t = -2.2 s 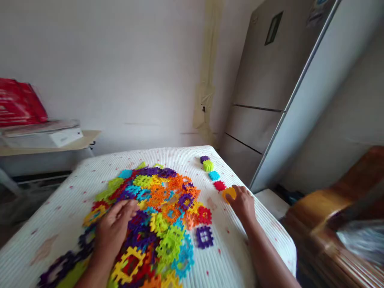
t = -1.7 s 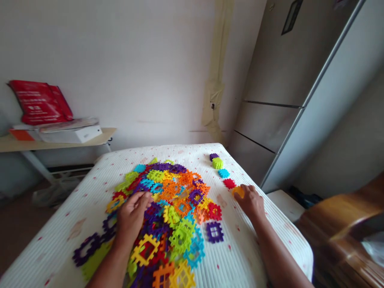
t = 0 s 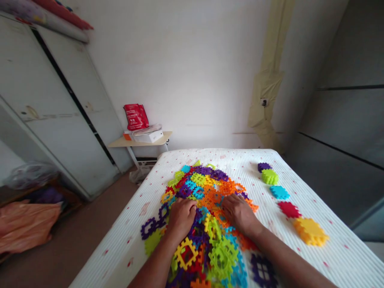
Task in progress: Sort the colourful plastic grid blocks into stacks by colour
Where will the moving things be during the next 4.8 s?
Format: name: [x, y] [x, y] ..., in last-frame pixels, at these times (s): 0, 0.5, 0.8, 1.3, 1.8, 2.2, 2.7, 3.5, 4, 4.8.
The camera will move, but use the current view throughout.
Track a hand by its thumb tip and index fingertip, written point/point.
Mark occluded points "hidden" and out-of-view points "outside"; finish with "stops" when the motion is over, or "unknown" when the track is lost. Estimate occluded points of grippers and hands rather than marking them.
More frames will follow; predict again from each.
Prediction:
light blue solid grid block: [186, 169] [186, 169] [186, 169] [186, 169] [187, 170] [189, 171] [217, 208] [227, 209] [286, 196] [278, 187]
left hand: [194, 206]/[198, 205] [193, 206]/[198, 205] [188, 199]/[196, 195] [183, 169]/[183, 168] unknown
right hand: [222, 207]/[226, 213] [222, 207]/[225, 212] [221, 206]/[225, 212] [221, 206]/[225, 211] [220, 207]/[225, 210] [221, 206]/[224, 210] [220, 220]/[216, 201] [230, 220]/[225, 199] [293, 210]/[291, 199] [283, 192]/[283, 186]

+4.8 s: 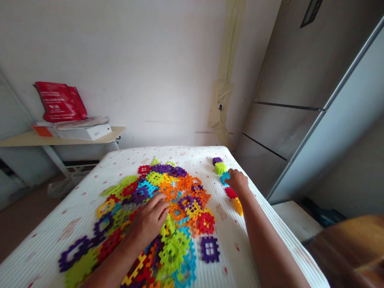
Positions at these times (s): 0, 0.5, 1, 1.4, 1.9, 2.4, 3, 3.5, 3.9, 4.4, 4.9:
left hand: [166, 207]/[171, 207] [165, 208]/[170, 208] [165, 208]/[171, 211] [135, 184]/[141, 182] [148, 159]/[146, 157] [164, 170]/[163, 166] [155, 175]/[156, 171] [147, 183]/[152, 177] [149, 211]/[158, 206] [157, 207]/[162, 206] [147, 199]/[147, 195]
right hand: [228, 180]/[229, 175] [227, 182]/[227, 178] [226, 181]/[227, 177] [207, 190]/[203, 183] [197, 188]/[197, 191] [196, 187]/[196, 192] [195, 187]/[195, 191] [195, 188]/[196, 191] [196, 188]/[196, 192] [196, 187]/[196, 192] [179, 196]/[178, 189]

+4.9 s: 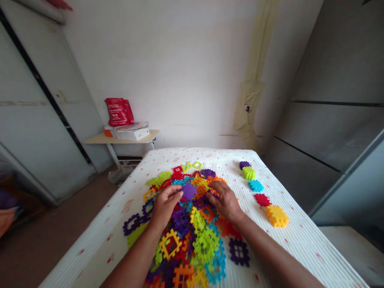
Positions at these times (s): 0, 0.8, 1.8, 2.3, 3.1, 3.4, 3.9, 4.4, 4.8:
purple solid grid block: [188, 191] [193, 198] [243, 163] stops
purple window grid block: [181, 220] [181, 220] [181, 220] [181, 220] [181, 220] [181, 220] [184, 215] [191, 201] [186, 193]
left hand: [182, 192]/[181, 188] [189, 196]/[187, 196] [173, 188]/[173, 188] [173, 189]/[173, 189] [173, 190]/[175, 190] [173, 190]/[175, 190] [172, 191]/[174, 190] [186, 202]/[191, 197] [184, 197]/[182, 199]
right hand: [209, 194]/[207, 187] [195, 209]/[194, 194] [244, 164]/[249, 160] [243, 166]/[249, 161] [220, 178]/[217, 174] [194, 217]/[187, 212] [186, 221]/[183, 216] [191, 207]/[194, 209] [192, 198]/[196, 190]

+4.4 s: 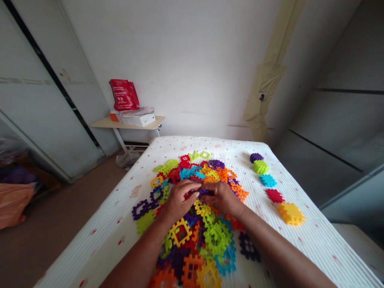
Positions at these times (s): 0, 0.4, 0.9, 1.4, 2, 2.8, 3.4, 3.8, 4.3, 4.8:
purple window grid block: [203, 192] [197, 184] [196, 181] [232, 158] [238, 157] [243, 156] stops
purple window grid block: [221, 191] [221, 191] [221, 191] [221, 191] [221, 191] [221, 191] [215, 187] [208, 194] [204, 188] [199, 183]
left hand: [197, 193]/[201, 188] [194, 188]/[192, 189] [192, 184]/[188, 186] [191, 182]/[190, 183] [191, 183]/[189, 185] [194, 189]/[196, 190] [197, 194]/[201, 191] [198, 194]/[201, 188] [195, 190]/[195, 188] [195, 188]/[194, 176]
right hand: [202, 198]/[204, 200] [203, 189]/[206, 181] [194, 188]/[197, 176] [233, 161]/[235, 159] [243, 157]/[241, 158] [231, 192]/[226, 182] [221, 187]/[221, 190] [211, 189]/[215, 197] [210, 191]/[210, 191] [206, 195]/[205, 179]

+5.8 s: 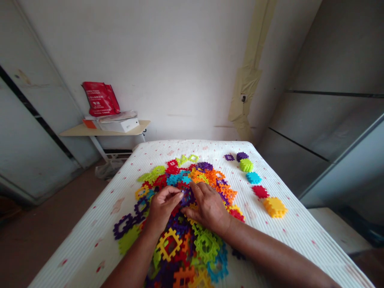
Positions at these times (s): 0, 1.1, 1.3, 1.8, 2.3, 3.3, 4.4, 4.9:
purple window grid block: [185, 197] [227, 155] stops
purple window grid block: [205, 166] [205, 166] [205, 166] [205, 166] [202, 166] [209, 163] [177, 193] [179, 191]
left hand: [182, 194]/[180, 196] [179, 191]/[180, 190] [179, 190]/[180, 190] [180, 191]/[180, 191] [179, 191]/[180, 191] [180, 191]/[181, 192] [174, 189]/[174, 186] [176, 191]/[176, 184]
right hand: [184, 210]/[189, 186] [229, 158]/[229, 158] [230, 158]/[230, 158] [228, 157]/[228, 157] [198, 165]/[205, 161] [208, 168]/[210, 164] [188, 208]/[190, 198] [191, 196]/[190, 195]

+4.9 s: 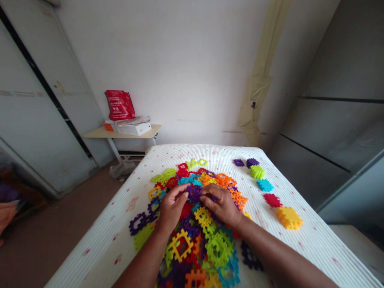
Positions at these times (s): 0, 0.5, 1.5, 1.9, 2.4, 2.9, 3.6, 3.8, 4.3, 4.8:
purple window grid block: [194, 193] [196, 198] [237, 160] [236, 160] [236, 162] [239, 163] [244, 164] stops
left hand: [188, 193]/[189, 186] [186, 198]/[191, 197] [187, 194]/[186, 187] [187, 193]/[186, 187] [187, 194]/[186, 186] [186, 193]/[187, 187] [211, 206]/[214, 206] [246, 257]/[247, 258] [251, 260]/[249, 262] [248, 241]/[249, 244]
right hand: [203, 199]/[201, 198] [199, 211]/[198, 195] [236, 164]/[239, 162] [237, 163]/[240, 161] [235, 164]/[241, 160] [231, 165]/[236, 158] [237, 201]/[234, 202] [239, 200]/[236, 201] [240, 200]/[237, 202] [243, 196]/[240, 198]

